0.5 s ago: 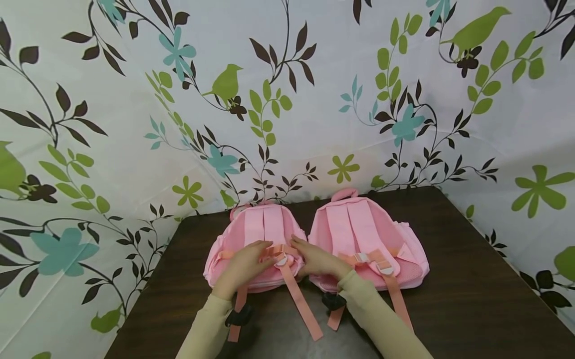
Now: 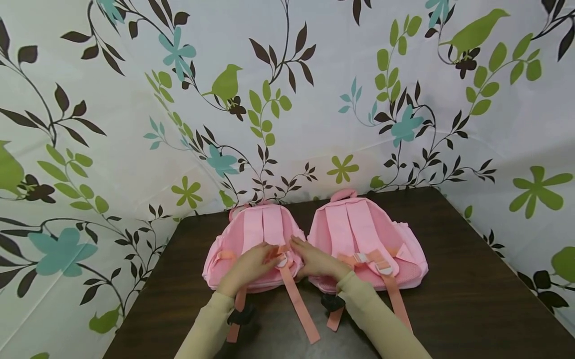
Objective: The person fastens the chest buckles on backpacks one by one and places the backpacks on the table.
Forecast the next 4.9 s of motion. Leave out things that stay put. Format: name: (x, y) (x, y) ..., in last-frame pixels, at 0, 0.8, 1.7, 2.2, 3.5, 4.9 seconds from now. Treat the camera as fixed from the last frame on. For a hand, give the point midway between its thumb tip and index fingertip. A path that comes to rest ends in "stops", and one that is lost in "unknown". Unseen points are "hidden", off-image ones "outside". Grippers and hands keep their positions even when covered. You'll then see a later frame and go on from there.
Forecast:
left hand: (279, 261) (263, 247) (248, 236) (246, 236) (254, 236) (265, 241)
right hand: (288, 263) (287, 265) (270, 254) (262, 265) (268, 241) (268, 242)

